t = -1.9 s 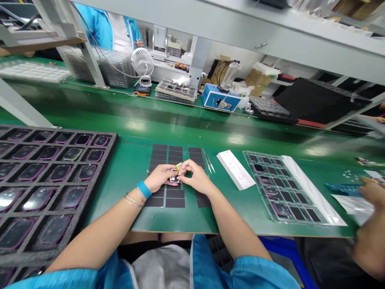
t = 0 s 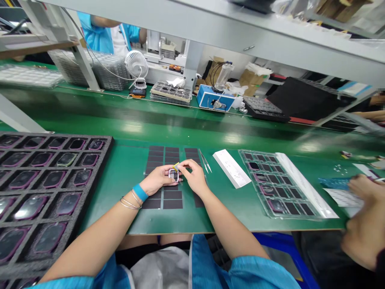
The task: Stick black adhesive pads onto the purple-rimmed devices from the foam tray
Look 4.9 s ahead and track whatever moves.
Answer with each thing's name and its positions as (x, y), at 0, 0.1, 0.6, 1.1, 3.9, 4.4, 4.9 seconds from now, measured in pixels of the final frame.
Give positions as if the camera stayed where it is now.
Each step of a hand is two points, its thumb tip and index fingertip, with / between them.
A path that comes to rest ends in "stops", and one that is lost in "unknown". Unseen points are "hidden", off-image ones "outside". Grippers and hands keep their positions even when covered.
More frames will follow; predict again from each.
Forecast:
purple-rimmed device with battery: (174, 174) (173, 174) (174, 173) (171, 169) (173, 177) (173, 170) (155, 156)
left hand: (179, 182)/(181, 168) (179, 181)/(181, 168) (180, 180)/(181, 167) (172, 168)/(176, 159) unknown
right hand: (180, 166)/(179, 167) (179, 166)/(179, 167) (180, 166)/(179, 167) (174, 173)/(169, 175) (166, 182)/(162, 170) (170, 179)/(172, 160) (188, 158)/(189, 153)

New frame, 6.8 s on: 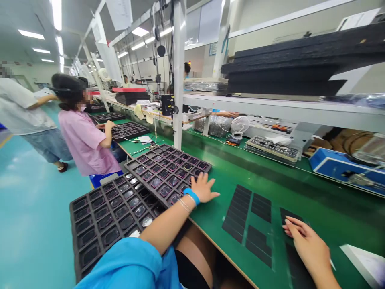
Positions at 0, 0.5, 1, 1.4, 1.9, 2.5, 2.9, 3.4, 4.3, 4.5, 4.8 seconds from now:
left hand: (219, 194)/(213, 180) (228, 205)/(220, 191) (257, 218)/(250, 199) (255, 217)/(257, 202) (257, 215)/(256, 200) unknown
right hand: (289, 220)/(286, 219) (283, 222)/(282, 221) (286, 222)/(283, 220) (283, 223)/(284, 218) (270, 225)/(274, 214) stops

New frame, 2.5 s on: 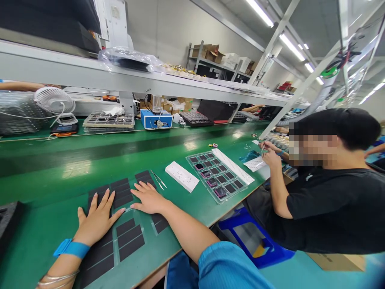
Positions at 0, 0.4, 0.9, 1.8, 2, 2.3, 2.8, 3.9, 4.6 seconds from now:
purple-rimmed device with battery: (214, 145) (214, 145) (214, 145) (210, 144) (210, 144) (209, 144) (195, 133) (82, 214) (92, 212)

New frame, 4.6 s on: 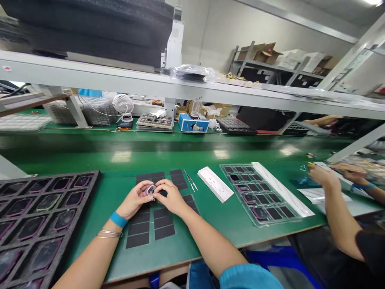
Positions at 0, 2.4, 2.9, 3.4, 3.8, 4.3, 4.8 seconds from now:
purple-rimmed device with battery: (150, 190) (160, 195) (162, 197) (164, 198) (151, 200) (149, 197) (143, 192)

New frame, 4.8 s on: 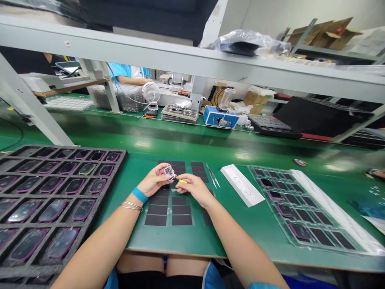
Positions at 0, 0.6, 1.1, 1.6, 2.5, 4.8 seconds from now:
purple-rimmed device with battery: (170, 173) (177, 187) (179, 167) (177, 170) (178, 170) (181, 179)
left hand: (171, 177)/(170, 167) (182, 186)/(184, 183) (179, 164)/(180, 161) stops
right hand: (178, 184)/(177, 179) (180, 180)/(177, 177) (188, 178)/(184, 177) (187, 179)/(184, 178) (190, 174)/(189, 176) (181, 176)/(179, 176)

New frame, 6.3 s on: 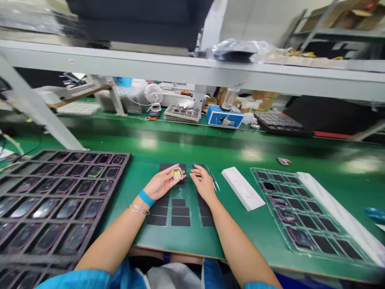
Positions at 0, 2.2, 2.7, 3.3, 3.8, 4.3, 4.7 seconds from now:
purple-rimmed device with battery: (283, 161) (283, 161) (283, 161) hidden hidden (191, 174) (177, 183)
left hand: (176, 173)/(179, 166) outside (181, 192)/(179, 176) (181, 193)/(180, 177) (184, 192)/(179, 174) (180, 192)/(177, 166) (177, 189)/(180, 176)

